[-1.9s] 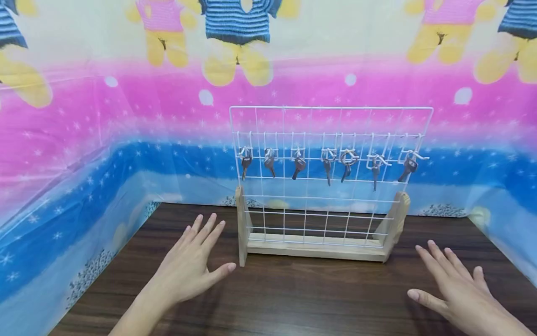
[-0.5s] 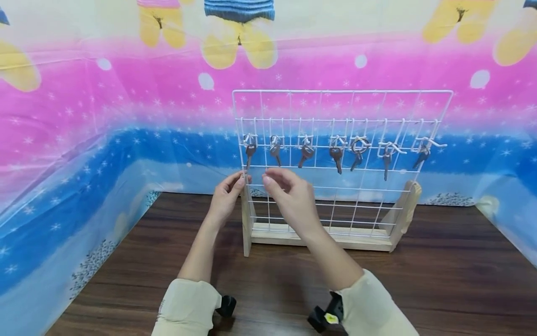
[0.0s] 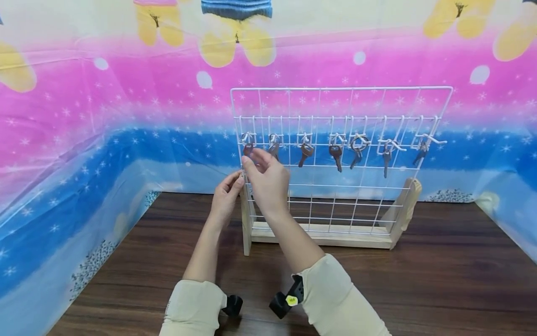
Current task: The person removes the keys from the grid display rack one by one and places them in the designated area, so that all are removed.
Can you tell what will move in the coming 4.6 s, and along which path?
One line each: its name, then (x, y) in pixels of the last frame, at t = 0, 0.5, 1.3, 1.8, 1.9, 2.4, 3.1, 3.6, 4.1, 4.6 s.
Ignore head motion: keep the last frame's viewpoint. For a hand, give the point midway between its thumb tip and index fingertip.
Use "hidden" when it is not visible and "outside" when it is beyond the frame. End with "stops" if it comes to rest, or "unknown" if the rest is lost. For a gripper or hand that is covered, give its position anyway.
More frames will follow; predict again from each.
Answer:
silver key with ring: (248, 151) (250, 153) (251, 151) (265, 168) (273, 180) (292, 235) (288, 271) (286, 274) stops
right hand: (244, 153) (245, 158) (245, 155) (258, 175) (265, 185) (284, 239) (283, 271) (283, 271) (282, 272) (293, 236)

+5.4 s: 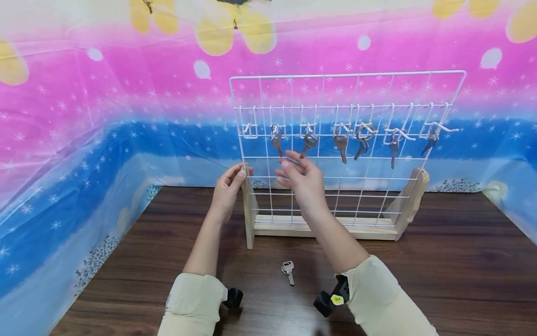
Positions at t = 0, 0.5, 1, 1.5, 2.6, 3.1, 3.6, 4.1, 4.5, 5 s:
silver key with ring: (277, 143) (274, 145) (272, 149) (274, 145) (320, 235) (317, 256) (309, 262) (309, 266) stops
right hand: (278, 158) (267, 159) (265, 164) (268, 164) (311, 248) (311, 267) (306, 269) (304, 271) (304, 272) (313, 240)

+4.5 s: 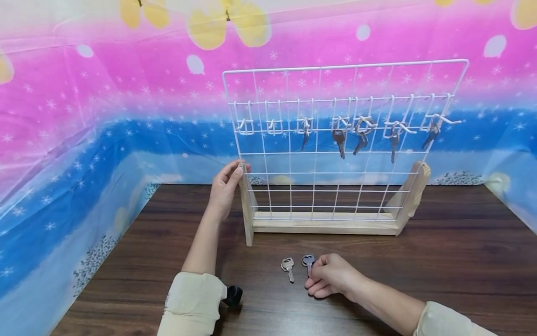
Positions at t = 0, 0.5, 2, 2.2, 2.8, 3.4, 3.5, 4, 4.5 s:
silver key with ring: (305, 136) (305, 136) (305, 138) (303, 139) (304, 142) (314, 150) (318, 153) (341, 190) (349, 223)
right hand: (304, 269) (313, 238) (300, 139) (301, 140) (305, 142) (314, 150) (319, 154) (340, 187) (346, 217)

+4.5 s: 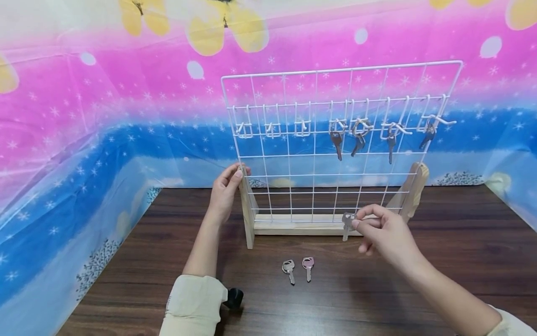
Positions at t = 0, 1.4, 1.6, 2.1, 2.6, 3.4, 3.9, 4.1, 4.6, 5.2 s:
silver key with ring: (348, 224) (333, 263) stops
silver key with ring: (336, 142) (336, 142) (336, 142) (336, 142) (336, 142) (336, 142) (333, 141) (334, 143) (339, 147) (355, 139)
right hand: (345, 218) (328, 255) (328, 256) (328, 256) (336, 223) (332, 152) (327, 144) (327, 146) (332, 150) (347, 142)

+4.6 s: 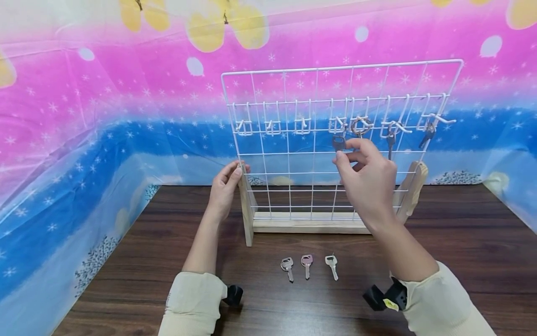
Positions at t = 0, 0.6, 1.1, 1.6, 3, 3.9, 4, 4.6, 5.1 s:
silver key with ring: (339, 146) (355, 138) (366, 139) (372, 165) (362, 251) (355, 260) stops
right hand: (332, 148) (347, 140) (356, 142) (361, 170) (353, 248) (348, 258) stops

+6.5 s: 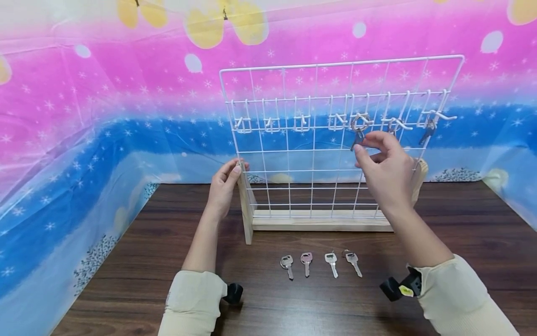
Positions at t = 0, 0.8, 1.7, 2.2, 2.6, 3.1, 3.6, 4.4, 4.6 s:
silver key with ring: (358, 137) (367, 144) (385, 140) (391, 178) (405, 209) (395, 242) (383, 261) (380, 261) (378, 262)
right hand: (351, 142) (360, 145) (380, 140) (387, 171) (395, 204) (385, 235) (374, 252) (370, 256) (369, 255)

